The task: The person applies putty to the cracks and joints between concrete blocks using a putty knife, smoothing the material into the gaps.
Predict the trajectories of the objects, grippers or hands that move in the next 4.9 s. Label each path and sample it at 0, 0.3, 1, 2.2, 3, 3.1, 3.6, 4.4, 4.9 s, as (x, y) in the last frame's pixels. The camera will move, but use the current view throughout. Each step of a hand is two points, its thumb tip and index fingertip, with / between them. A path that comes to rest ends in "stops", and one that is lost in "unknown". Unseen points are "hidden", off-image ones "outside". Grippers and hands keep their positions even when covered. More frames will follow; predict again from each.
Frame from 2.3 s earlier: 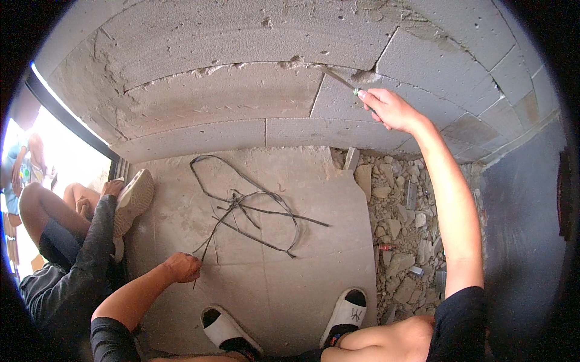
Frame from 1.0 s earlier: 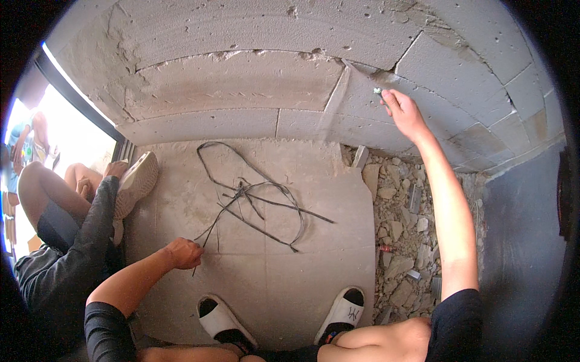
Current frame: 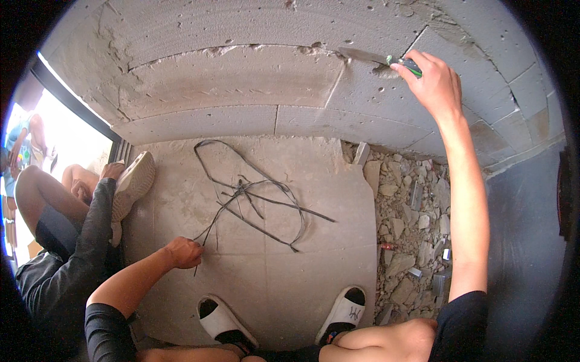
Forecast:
putty knife with green and black handle: (385, 61) (385, 60) (375, 95) (379, 89) (373, 103) (373, 102) (347, 129) (328, 189) (334, 177)
tangled black plastic strap: (242, 189) (241, 189) (242, 188) (242, 188) (244, 188) (245, 186) (242, 196) (232, 207) (230, 208)
left hand: (197, 259)/(195, 254) (197, 260)/(193, 254) (198, 259)/(196, 253) (197, 259)/(193, 253) (198, 260)/(195, 253) (200, 259)/(197, 252) (194, 268)/(192, 259) (178, 283)/(172, 278) (187, 270)/(181, 266)
right hand: (398, 66)/(411, 58) (401, 69)/(413, 57) (386, 110)/(395, 100) (386, 105)/(395, 95) (367, 123)/(375, 119) (366, 123)/(373, 128) (352, 139)/(358, 137) (327, 202)/(331, 210) (338, 185)/(338, 202)

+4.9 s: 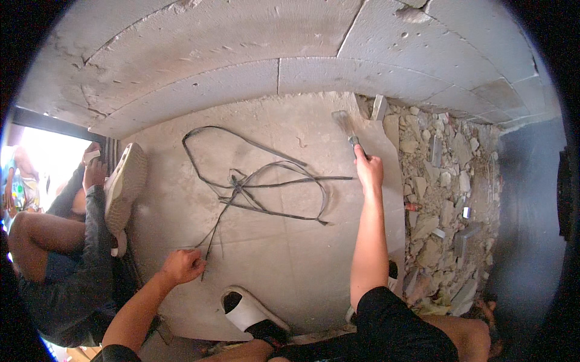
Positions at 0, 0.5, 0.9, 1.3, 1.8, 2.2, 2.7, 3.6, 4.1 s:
putty knife with green and black handle: (351, 137) (343, 118) (339, 119) (340, 118) (349, 118) (381, 103) (450, 62) stops
left hand: (202, 264)/(195, 262) (206, 271)/(197, 269) (203, 272)/(196, 269) (202, 272)/(194, 268) (199, 277)/(188, 274) (200, 270)/(188, 266) (215, 263)/(204, 257) (212, 267)/(201, 262) (206, 258)/(196, 254)
right hand: (357, 146)/(358, 164) (345, 125)/(355, 143) (343, 126)/(351, 143) (343, 125)/(346, 145) (351, 127)/(351, 146) (386, 118)/(382, 138) (465, 84)/(457, 109) (464, 82)/(461, 108) (464, 78)/(461, 107)

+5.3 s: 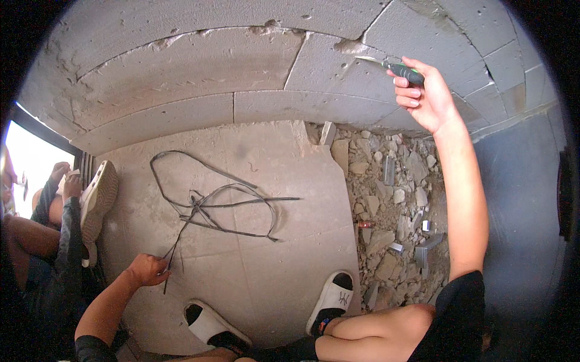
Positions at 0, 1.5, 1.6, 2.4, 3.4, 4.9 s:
putty knife with green and black handle: (388, 66) (384, 86) (384, 86) (382, 79) stops
right hand: (406, 59)/(397, 72) (399, 87)/(394, 96) (398, 87)/(393, 96) (399, 77)/(390, 87) (397, 74)/(384, 84) (395, 80)/(389, 88)

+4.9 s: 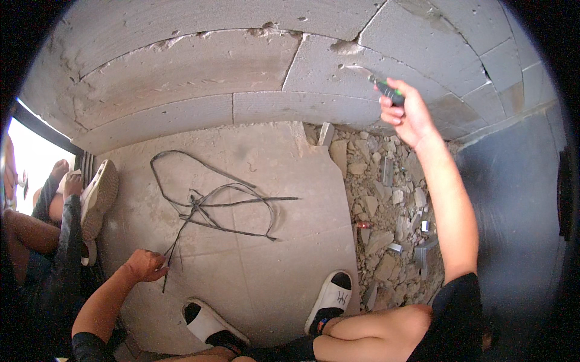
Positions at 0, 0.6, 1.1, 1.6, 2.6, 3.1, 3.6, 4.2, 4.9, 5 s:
putty knife with green and black handle: (374, 81) (371, 84) (354, 100) (316, 179) (300, 169) (288, 145) (286, 146) (293, 146) stops
right hand: (390, 80)/(384, 88) (381, 93)/(375, 101) (357, 113)/(355, 121) (321, 189)/(329, 190) (302, 182)/(311, 179) (286, 156)/(296, 157) (279, 156)/(292, 155) (289, 155)/(299, 159) (292, 153)/(302, 151) (292, 153)/(303, 151)

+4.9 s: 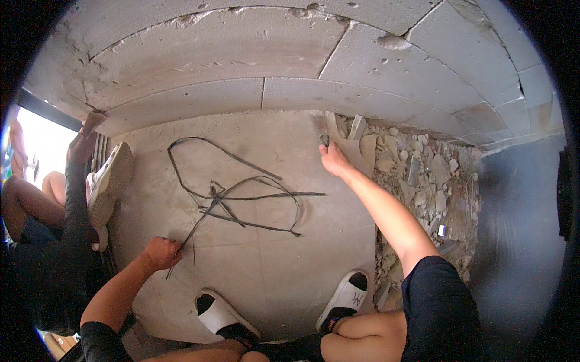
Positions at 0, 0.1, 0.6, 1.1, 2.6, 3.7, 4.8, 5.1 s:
putty knife with green and black handle: (324, 137) (324, 136) (324, 136) (334, 132) (411, 84) (434, 66) (434, 60) (436, 60)
right hand: (321, 144)/(331, 143) (321, 144)/(332, 143) (320, 145)/(332, 142) (329, 143)/(342, 141) (414, 100)/(413, 111) (445, 81)/(444, 78) (449, 76)/(448, 66) (449, 73)/(448, 64)

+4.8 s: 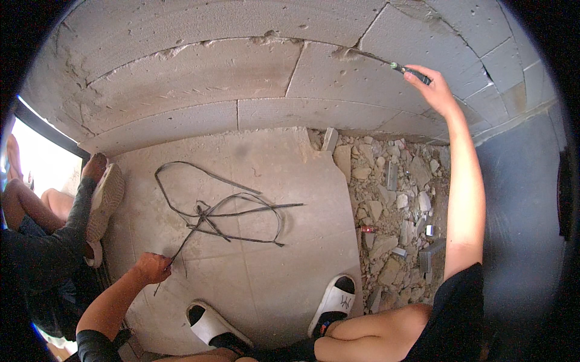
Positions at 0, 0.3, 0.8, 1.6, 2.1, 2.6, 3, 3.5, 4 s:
putty knife with green and black handle: (392, 64) (394, 64) (394, 61) (400, 53) (394, 54) (386, 63) (371, 94) (361, 111) (357, 182)
right hand: (407, 76)/(407, 67) (407, 74)/(407, 66) (409, 68)/(410, 62) (417, 66)/(420, 58) (411, 68)/(415, 63) (403, 73)/(408, 74) (379, 105)/(389, 113) (359, 122)/(367, 123) (357, 172)/(373, 174)

